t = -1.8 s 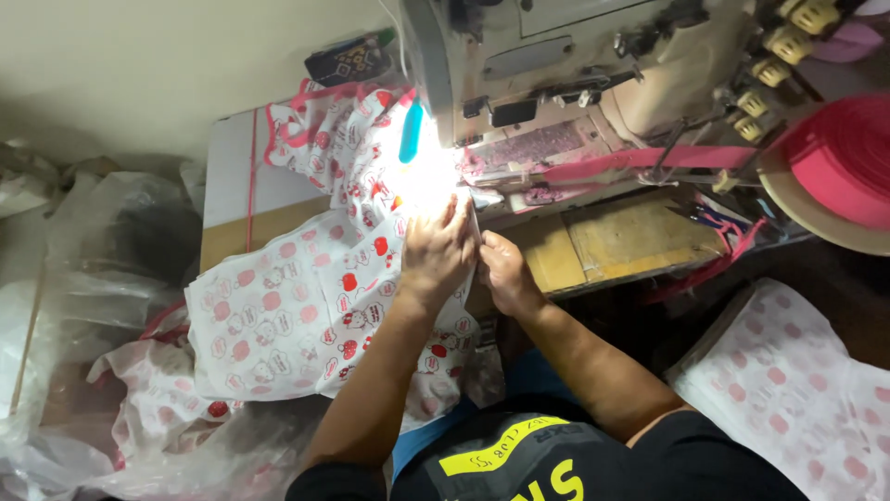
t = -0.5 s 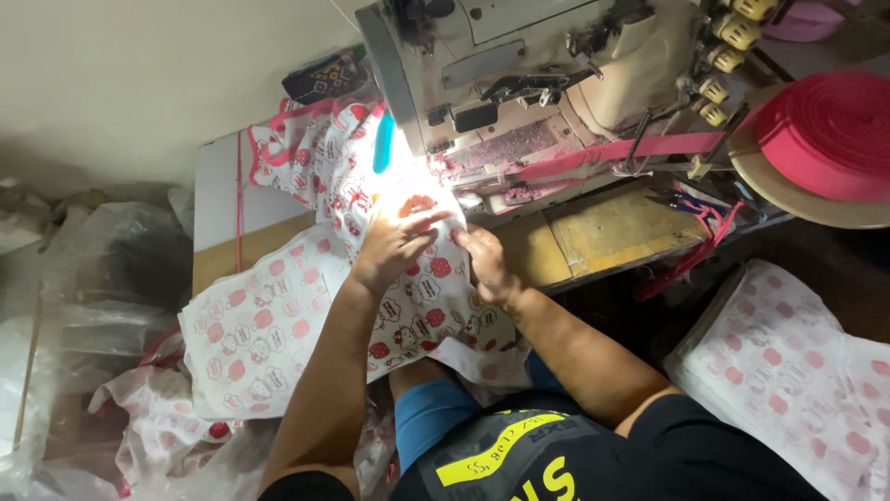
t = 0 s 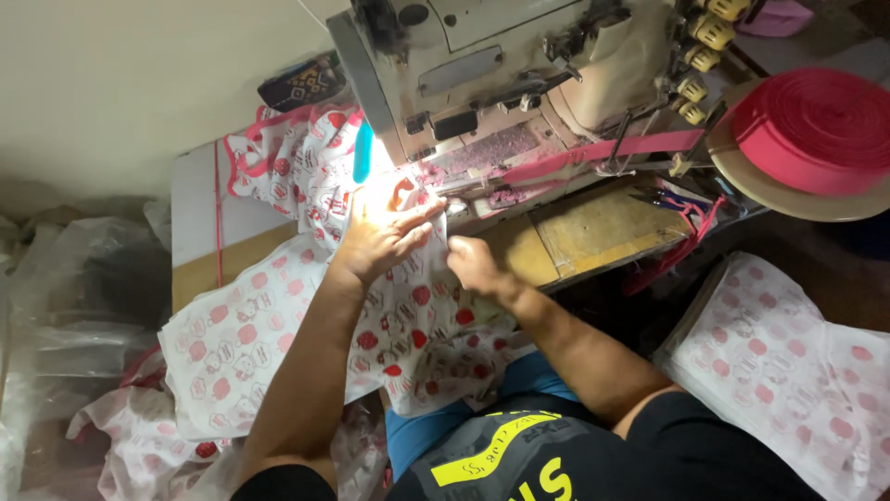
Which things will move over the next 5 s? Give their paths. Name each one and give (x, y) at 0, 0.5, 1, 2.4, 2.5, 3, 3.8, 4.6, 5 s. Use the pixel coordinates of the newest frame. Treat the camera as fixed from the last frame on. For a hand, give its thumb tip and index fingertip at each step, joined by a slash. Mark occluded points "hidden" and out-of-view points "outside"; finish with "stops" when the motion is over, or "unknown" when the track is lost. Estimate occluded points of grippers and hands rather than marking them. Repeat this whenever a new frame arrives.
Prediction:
white garment piece with red print: (417, 299) (421, 265) (403, 266) (379, 269) (385, 266) (395, 244) (375, 215) (342, 209) (334, 206)
left hand: (429, 227)/(442, 204) (411, 320)/(422, 303) (377, 231)/(368, 221) (438, 241)/(432, 206) (436, 242)/(429, 199) (430, 247)/(432, 218) (348, 186)/(349, 181) (418, 172)/(373, 167) (332, 178)/(332, 154)
right hand: (446, 255)/(457, 261) (456, 258)/(461, 261) (421, 245)/(429, 245) (417, 268)/(421, 285) (412, 257)/(417, 272) (434, 238)/(431, 244) (428, 236)/(428, 239) (436, 251)/(435, 260) (446, 260)/(446, 273)

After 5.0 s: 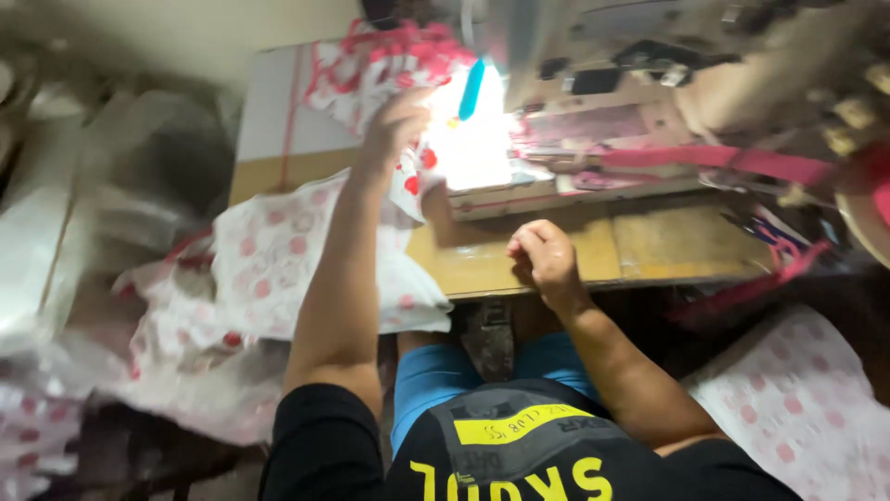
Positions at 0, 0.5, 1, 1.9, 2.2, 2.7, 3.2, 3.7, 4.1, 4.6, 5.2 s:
white garment piece with red print: (299, 257) (308, 271) (308, 297) (351, 292) (356, 283) (332, 312) (447, 288) (460, 286) (486, 278) (500, 247) (457, 226)
left hand: (425, 116)/(430, 91) (369, 207)/(368, 209) (360, 333)/(357, 339) (372, 200)/(372, 193) (353, 205)/(356, 206) (307, 253)/(301, 228) (528, 232)/(535, 194) (522, 221)/(524, 197) (516, 201)/(530, 182) (469, 283)/(475, 272) (509, 215)/(508, 189)
right hand: (518, 233)/(515, 246) (394, 216)/(384, 195) (392, 228)/(396, 204) (401, 196)/(400, 195) (400, 192)/(396, 191) (427, 379)/(442, 378) (512, 254)/(501, 246) (508, 222)/(507, 223) (509, 258)/(501, 244) (539, 221)/(542, 226) (502, 218)/(502, 224)

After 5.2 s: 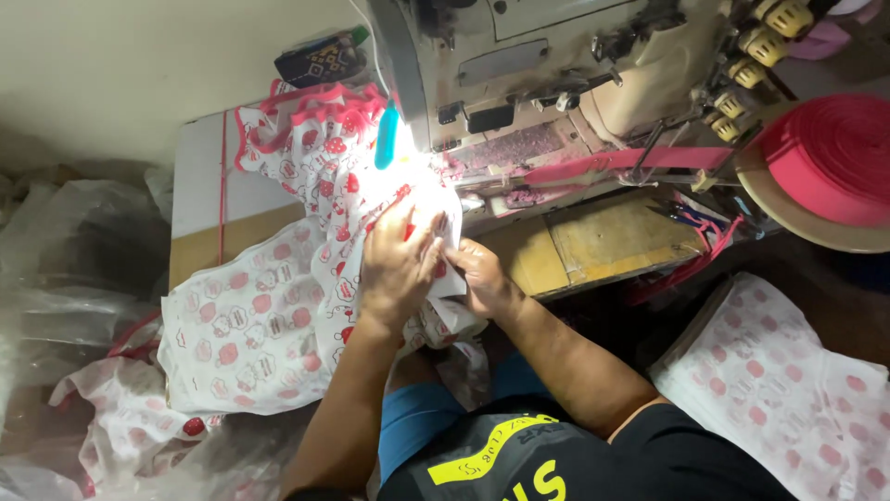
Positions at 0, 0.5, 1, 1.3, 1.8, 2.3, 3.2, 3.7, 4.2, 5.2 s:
white garment piece with red print: (382, 264) (390, 264) (365, 258) (362, 263) (389, 255) (409, 245) (368, 205) (338, 180) (340, 182) (307, 174)
white garment piece with red print: (243, 331) (243, 331) (243, 331) (243, 331) (243, 331) (243, 331) (243, 331) (243, 331) (243, 331) (172, 366)
bunch of pink-trimmed printed garments: (299, 139) (299, 139) (299, 139) (299, 139) (299, 139) (299, 139) (299, 139) (299, 139) (285, 107) (227, 151)
left hand: (438, 242)/(433, 217) (420, 183)/(376, 158) (439, 247)/(442, 210) (450, 237)/(448, 200) (435, 230)/(443, 208) (396, 287)/(409, 266) (444, 221)/(428, 195) (366, 173)/(363, 154) (269, 148)/(254, 137) (318, 252)/(326, 247)
right hand: (436, 245)/(437, 250) (447, 237)/(446, 239) (434, 278)/(432, 284) (441, 265)/(436, 271) (439, 260)/(435, 264) (466, 232)/(466, 230) (446, 230)/(449, 236) (456, 258)/(453, 273) (451, 278)/(454, 289) (350, 224)/(343, 190)

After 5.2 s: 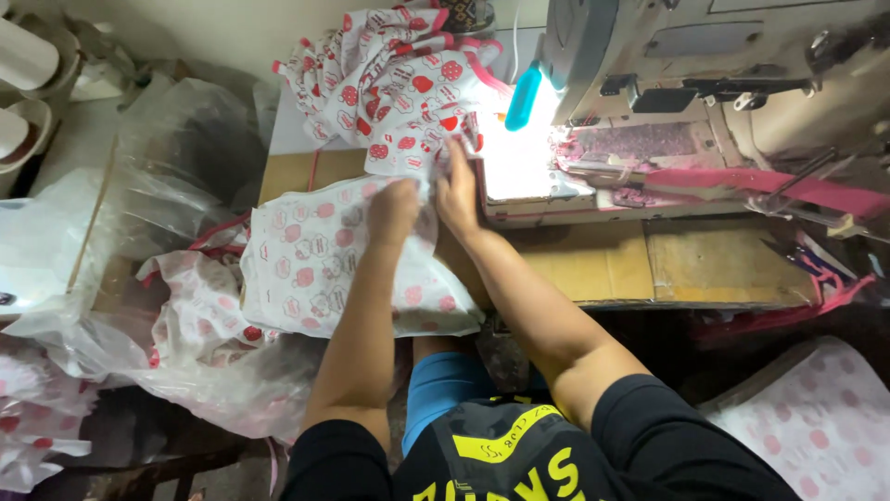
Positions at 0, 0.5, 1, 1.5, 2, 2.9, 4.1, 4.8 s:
white garment piece with red print: (341, 257) (347, 290) (358, 271) (358, 271) (365, 270) (504, 294) (530, 297) (543, 293)
left hand: (407, 197)/(415, 194) (418, 398)/(424, 400) (407, 194)/(410, 197) (370, 200)/(370, 194) (362, 194)/(361, 193) (533, 219)/(548, 190) (545, 211)/(558, 206) (541, 208)/(559, 192)
right hand: (444, 178)/(448, 140) (427, 203)/(415, 185) (437, 173)/(430, 145) (384, 206)/(386, 207) (409, 204)/(415, 196) (538, 228)/(535, 225) (525, 234)/(525, 225) (540, 258)/(551, 265)

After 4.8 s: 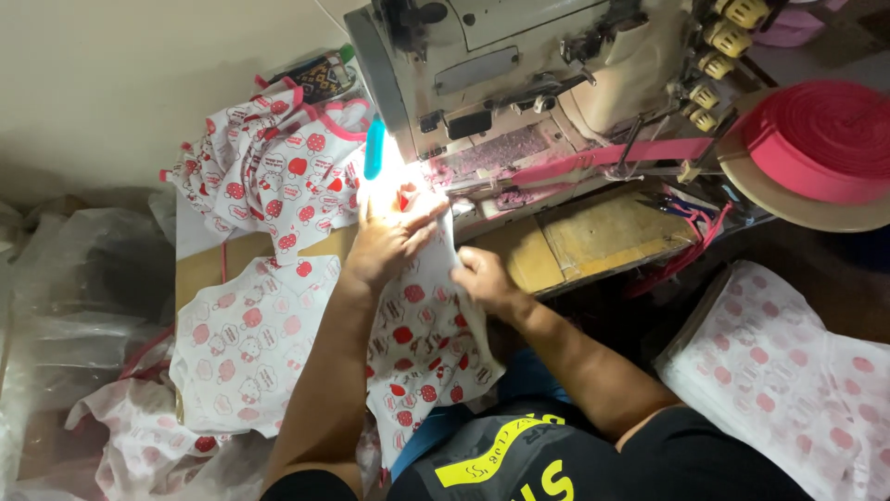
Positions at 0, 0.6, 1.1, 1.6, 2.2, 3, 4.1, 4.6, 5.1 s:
white garment piece with red print: (424, 313) (439, 287) (429, 286) (382, 275) (391, 266) (383, 260) (417, 252) (387, 211) (355, 201)
left hand: (432, 230)/(445, 211) (426, 345)/(425, 318) (383, 330)/(407, 315) (437, 248)/(441, 220) (421, 187)/(367, 152) (435, 237)/(445, 216) (413, 329)/(425, 289) (365, 199)/(364, 195) (427, 198)/(412, 185)
right hand: (451, 274)/(461, 277) (470, 242)/(457, 233) (479, 251)/(479, 248) (433, 251)/(436, 249) (436, 240)/(433, 241) (432, 262)/(429, 268) (474, 254)/(480, 252) (433, 238)/(442, 240) (445, 229)/(445, 240)

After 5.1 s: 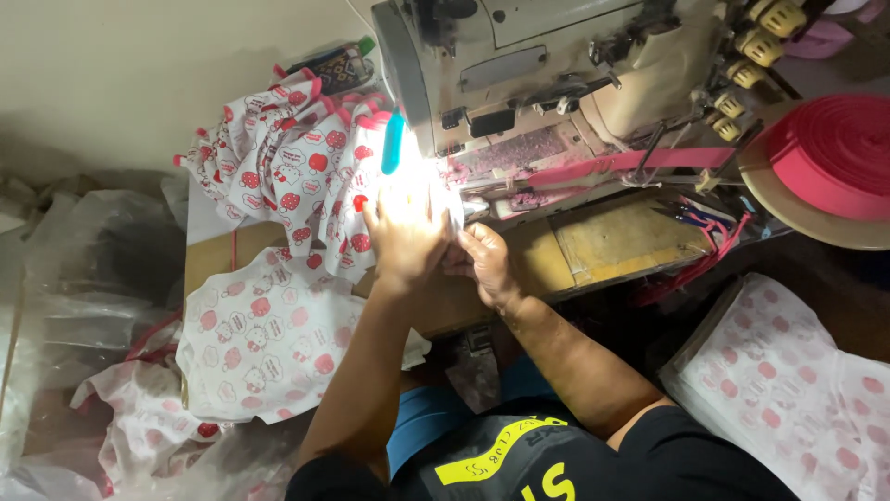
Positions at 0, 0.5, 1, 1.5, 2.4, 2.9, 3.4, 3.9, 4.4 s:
white garment piece with red print: (369, 202) (346, 190) (340, 183) stops
white garment piece with red print: (264, 338) (264, 338) (263, 341) (273, 400) (295, 375) (439, 405) (397, 441) (359, 340) (373, 322)
left hand: (441, 202)/(427, 188) (345, 218)/(339, 207) (288, 270)/(287, 269) (436, 495)/(450, 469) (278, 346)/(273, 332) (366, 365)/(395, 359) (389, 389)/(420, 356) (289, 298)/(265, 264) (412, 218)/(406, 211)
right hand: (457, 233)/(457, 243) (423, 275)/(421, 280) (337, 241)/(327, 228) (323, 271)/(316, 269) (312, 274)/(302, 247) (491, 405)/(490, 402) (475, 370)/(433, 352) (445, 231)/(438, 202) (433, 245)/(450, 247)

